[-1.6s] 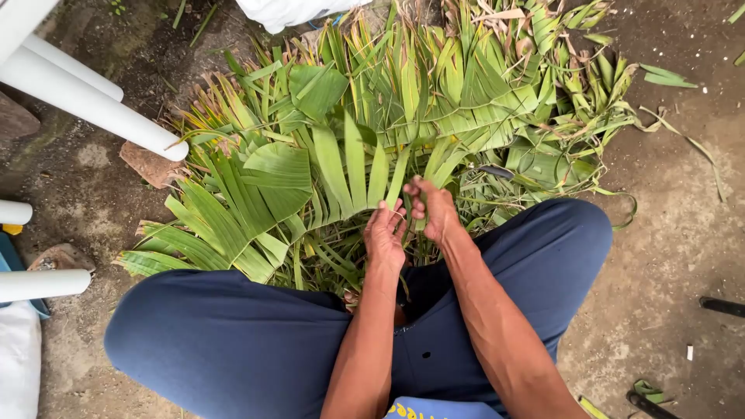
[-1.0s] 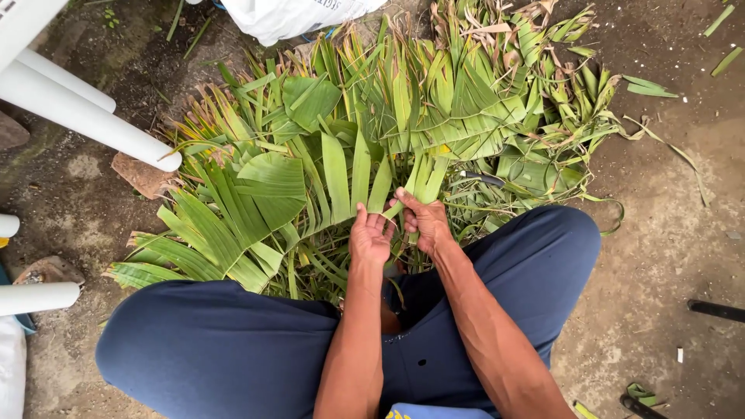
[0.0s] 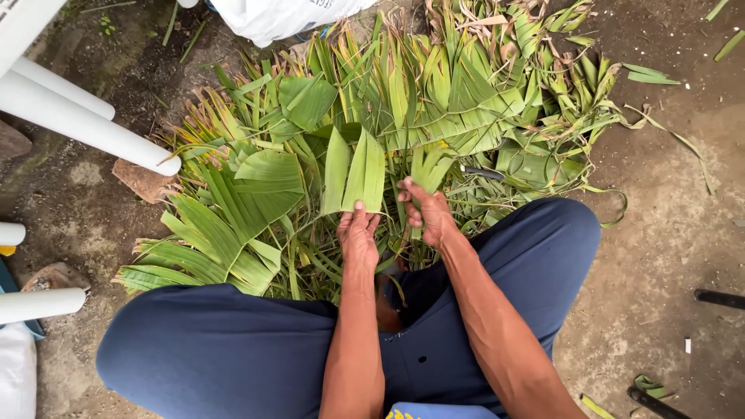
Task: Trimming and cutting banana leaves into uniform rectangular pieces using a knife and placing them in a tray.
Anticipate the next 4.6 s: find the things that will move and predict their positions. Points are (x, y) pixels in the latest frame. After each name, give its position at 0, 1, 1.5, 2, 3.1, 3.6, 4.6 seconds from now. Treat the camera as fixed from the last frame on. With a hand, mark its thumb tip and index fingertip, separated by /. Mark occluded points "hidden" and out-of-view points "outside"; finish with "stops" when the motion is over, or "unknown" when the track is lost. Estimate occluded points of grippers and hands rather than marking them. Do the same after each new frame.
bundle of banana leaf strips: (426, 177) (411, 180) (410, 180) (407, 182) (412, 170) (475, 162) (405, 188)
split banana leaf section: (354, 175) (363, 177) (361, 177) (355, 179) (355, 175) (319, 174) (354, 183)
left hand: (359, 204)/(359, 201) (374, 206)/(370, 208) (375, 205)/(371, 209) (372, 204)/(370, 209) (365, 204)/(370, 205) (342, 209)/(349, 206) (363, 210)/(368, 218)
right hand: (405, 183)/(400, 186) (387, 202)/(392, 198) (384, 202)/(390, 199) (383, 205)/(386, 201) (384, 196)/(392, 198) (451, 165)/(457, 168) (408, 182)/(397, 196)

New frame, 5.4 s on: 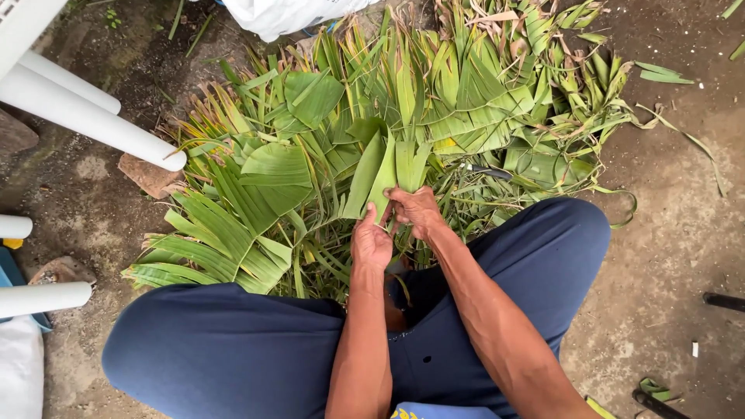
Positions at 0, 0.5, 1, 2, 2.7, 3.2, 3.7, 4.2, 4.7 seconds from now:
bundle of banana leaf strips: (410, 170) (411, 170) (405, 173) (551, 152) (442, 180) (454, 169) (417, 180) (512, 158) (497, 174)
split banana leaf section: (371, 180) (372, 179) (366, 181) (354, 190) (358, 182) (357, 175) (374, 180) (333, 167) (285, 119)
left hand: (372, 198)/(375, 204) (373, 213)/(371, 211) (365, 211)/(363, 210) (348, 208)/(353, 204) (363, 201)/(373, 195) (365, 203)/(369, 205) (384, 207)/(384, 209) (330, 199)/(335, 200) (274, 158)/(279, 146)
right hand: (384, 194)/(391, 204) (392, 198)/(393, 191) (384, 201)/(385, 194) (492, 140)/(484, 146) (406, 189)/(414, 194) (436, 181)/(435, 180) (389, 196)/(397, 210) (490, 155)/(494, 157) (485, 179)/(488, 170)

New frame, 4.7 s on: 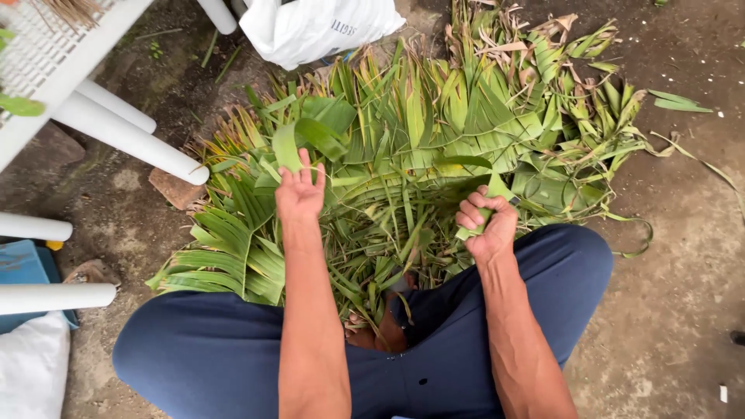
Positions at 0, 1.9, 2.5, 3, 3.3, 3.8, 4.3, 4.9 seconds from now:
bundle of banana leaf strips: (494, 196) (75, 326) (48, 232) (74, 214) (122, 245) (131, 271) (134, 275) (167, 273)
split banana leaf section: (297, 140) hidden (405, 139) stops
black-handled knife: hidden hidden (400, 211) (470, 181) (325, 217) (251, 247) (204, 217) (221, 226)
left hand: (283, 175)/(290, 164) (17, 290)/(37, 317) outside/(29, 195) (9, 203)/(71, 190) (64, 230)/(111, 219) (70, 275)/(124, 250) (140, 277)/(188, 280) (180, 269)/(215, 288)
right hand: (482, 200)/(486, 191) (489, 204)/(489, 205) (407, 214)/(410, 218) (462, 194)/(475, 194) (295, 247)/(288, 237) (222, 283)/(234, 283) (159, 259)/(165, 261) (194, 264)/(198, 270)

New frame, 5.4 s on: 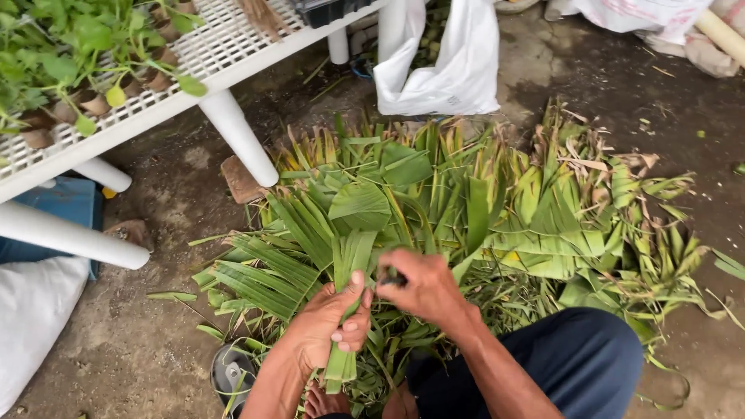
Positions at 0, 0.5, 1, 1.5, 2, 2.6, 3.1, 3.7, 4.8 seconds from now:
bundle of banana leaf strips: (348, 285) (304, 280) (313, 281) (318, 280) (308, 283) (297, 290) stops
black-handled knife: (392, 278) (387, 289) (405, 274) (436, 267) (384, 280) (394, 275) (407, 272) (377, 301) (390, 282)
left hand: (366, 282)/(366, 308) (267, 249)/(300, 256) (329, 294)/(318, 262) (305, 277)/(300, 260) (287, 278)/(283, 259) (288, 287)/(277, 262) (289, 281)/(276, 258) (296, 282)/(283, 260) (323, 287)/(307, 266)
right hand: (382, 274)/(383, 268) (377, 298)/(358, 286) (374, 293)/(371, 293) (407, 279)/(400, 287) (354, 320)/(367, 261) (351, 300)/(369, 261) (396, 297)/(385, 278) (379, 303)/(361, 314) (350, 304)/(352, 287)

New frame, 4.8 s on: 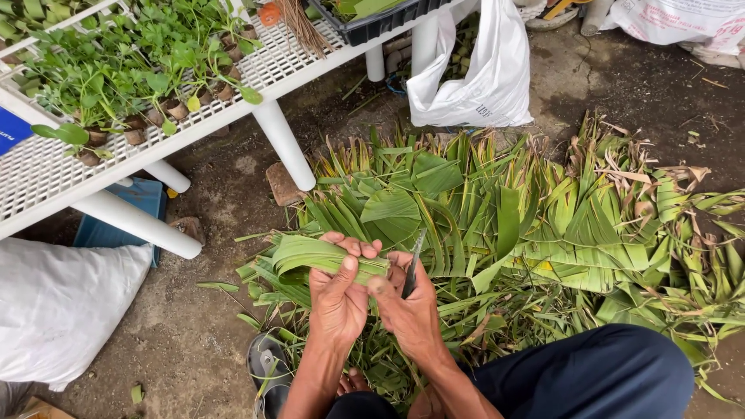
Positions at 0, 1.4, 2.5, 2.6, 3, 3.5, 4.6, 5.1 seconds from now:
bundle of banana leaf strips: (331, 257) (341, 256) (341, 254) (342, 255) (340, 255) (342, 256) stops
black-handled knife: (413, 263) (412, 297) (404, 270) (402, 267) (402, 251) (407, 243) (428, 269) (419, 254)
left hand: (353, 258)/(340, 240) (328, 254)/(324, 230) (335, 252)/(335, 241) (336, 252)/(335, 241) stops
right hand: (377, 278)/(379, 267) (417, 286)/(399, 292) (378, 269)/(382, 254) (377, 266)/(379, 253) (370, 262)/(375, 253) (375, 262)/(378, 261) (423, 267)/(404, 268) (410, 274)/(400, 276)

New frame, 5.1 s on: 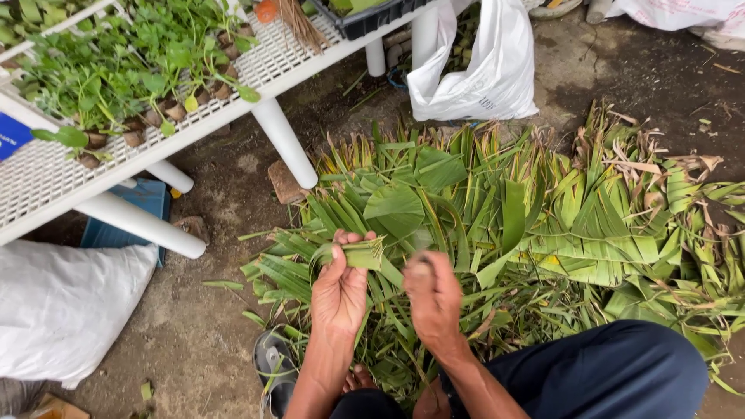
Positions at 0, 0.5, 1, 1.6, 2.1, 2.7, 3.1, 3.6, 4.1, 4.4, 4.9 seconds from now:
black-handled knife: (420, 250) (422, 243) (427, 237) (424, 241) (373, 257) (412, 272) (410, 254) (415, 257) (412, 261) stops
left hand: (337, 250)/(339, 234) (359, 257)/(354, 231) (362, 259)/(353, 232) (365, 260)/(357, 240) (339, 256)/(338, 232) (345, 252)/(342, 237) (343, 250)/(341, 240) (341, 248)/(344, 244) (344, 251)/(344, 243) (347, 251)/(346, 243) (356, 251)/(353, 242)
right hand: (411, 271)/(401, 273) (400, 261)/(395, 258) (398, 259)/(400, 259) (393, 265)/(394, 261) (382, 280)/(374, 286) (383, 276)/(386, 266) (379, 267)/(391, 242) (408, 270)/(393, 271) (401, 274)/(388, 276) (410, 277)/(396, 282) (379, 268)/(397, 253)

